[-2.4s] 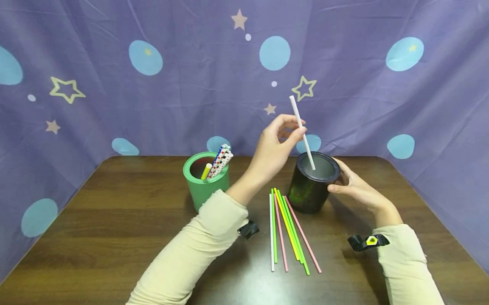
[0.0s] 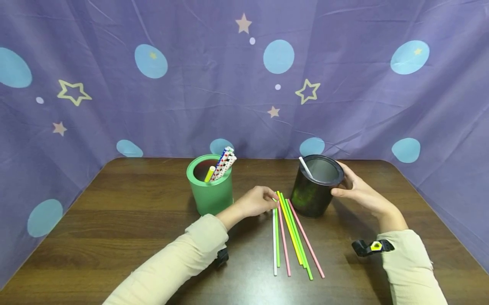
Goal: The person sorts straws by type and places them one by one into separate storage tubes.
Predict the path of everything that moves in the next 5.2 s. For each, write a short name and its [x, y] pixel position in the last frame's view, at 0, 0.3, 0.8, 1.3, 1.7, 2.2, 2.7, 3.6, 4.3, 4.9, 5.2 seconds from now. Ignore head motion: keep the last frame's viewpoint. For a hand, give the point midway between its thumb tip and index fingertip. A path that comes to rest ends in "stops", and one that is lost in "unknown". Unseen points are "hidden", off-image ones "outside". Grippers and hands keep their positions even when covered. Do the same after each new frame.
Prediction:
white straw: [274, 237] [274, 237] [277, 237] [270, 236] [264, 233] [257, 227] [259, 226] [268, 201] [278, 172] [294, 149] [299, 149]
left hand: [273, 203] [270, 208] [270, 210] [269, 212] [267, 213] [267, 210] [265, 201] [264, 176] [268, 151] [277, 132] [283, 133]

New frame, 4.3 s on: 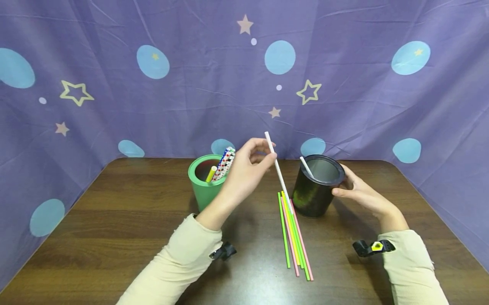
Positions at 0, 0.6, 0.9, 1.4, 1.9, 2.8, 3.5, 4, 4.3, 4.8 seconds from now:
white straw: [280, 172] [295, 149] [300, 149] [302, 159] [302, 165] [317, 175] stops
green straw: [283, 230] [283, 230] [283, 230] [283, 230] [283, 230] [283, 230] [283, 230] [286, 230] [285, 230] [264, 226]
left hand: [270, 151] [279, 132] [285, 133] [292, 153] [293, 160] [280, 181] [275, 203] [275, 204] [274, 203] [267, 209]

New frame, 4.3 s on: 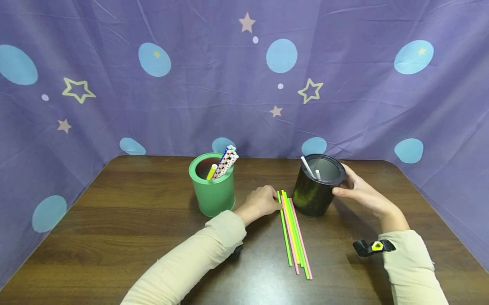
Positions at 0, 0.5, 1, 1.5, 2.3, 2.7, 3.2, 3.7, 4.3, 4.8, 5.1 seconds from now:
green straw: [284, 229] [262, 224] [259, 224] [265, 212] [280, 176] [287, 158] [289, 140] [294, 143] [303, 156] [305, 162] [306, 164]
left hand: [275, 202] [267, 208] [264, 208] [273, 193] [282, 154] [283, 138] [279, 124] [284, 133] [297, 148] [301, 159] [302, 162]

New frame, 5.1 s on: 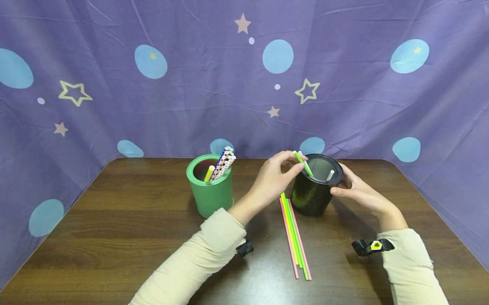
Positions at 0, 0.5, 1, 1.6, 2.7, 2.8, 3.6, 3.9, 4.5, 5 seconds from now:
pink straw: [289, 239] [289, 239] [289, 239] [289, 239] [285, 238] [283, 238] [261, 229] [260, 229] [259, 229] [259, 218]
left hand: [300, 162] [293, 163] [287, 178] [280, 196] [275, 205] [275, 205] [270, 208] [268, 209] [269, 204] [270, 191]

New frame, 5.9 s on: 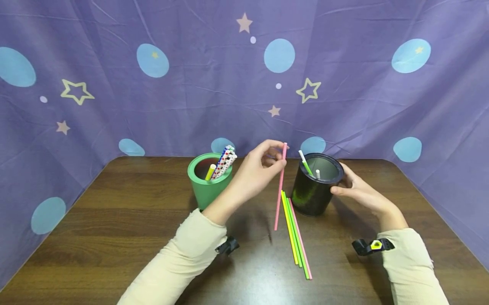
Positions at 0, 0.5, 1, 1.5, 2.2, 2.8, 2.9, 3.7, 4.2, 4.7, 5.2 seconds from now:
pink straw: [280, 186] [284, 162] [285, 147] [294, 153] [306, 166] [317, 170] stops
yellow straw: [290, 228] [290, 228] [290, 228] [290, 228] [290, 228] [290, 228] [290, 228] [290, 228] [290, 228] [289, 228] [271, 226]
left hand: [281, 155] [271, 132] [263, 124] [275, 134] [297, 160] [296, 167] [294, 168] [283, 187] [281, 195] [278, 199] [272, 198]

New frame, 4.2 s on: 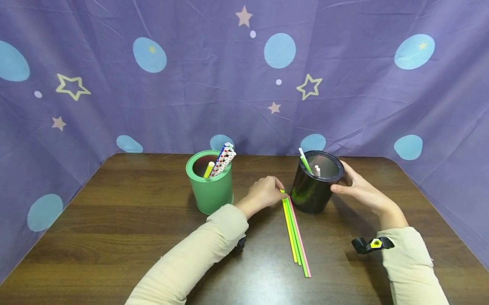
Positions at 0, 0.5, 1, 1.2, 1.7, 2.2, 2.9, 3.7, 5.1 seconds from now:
yellow straw: [289, 226] [288, 226] [270, 224] [259, 216] [263, 214] [270, 202] [277, 162] [285, 143] [316, 169]
left hand: [280, 193] [278, 197] [271, 196] [270, 197] [271, 193] [274, 174] [268, 135] [268, 125] [303, 162]

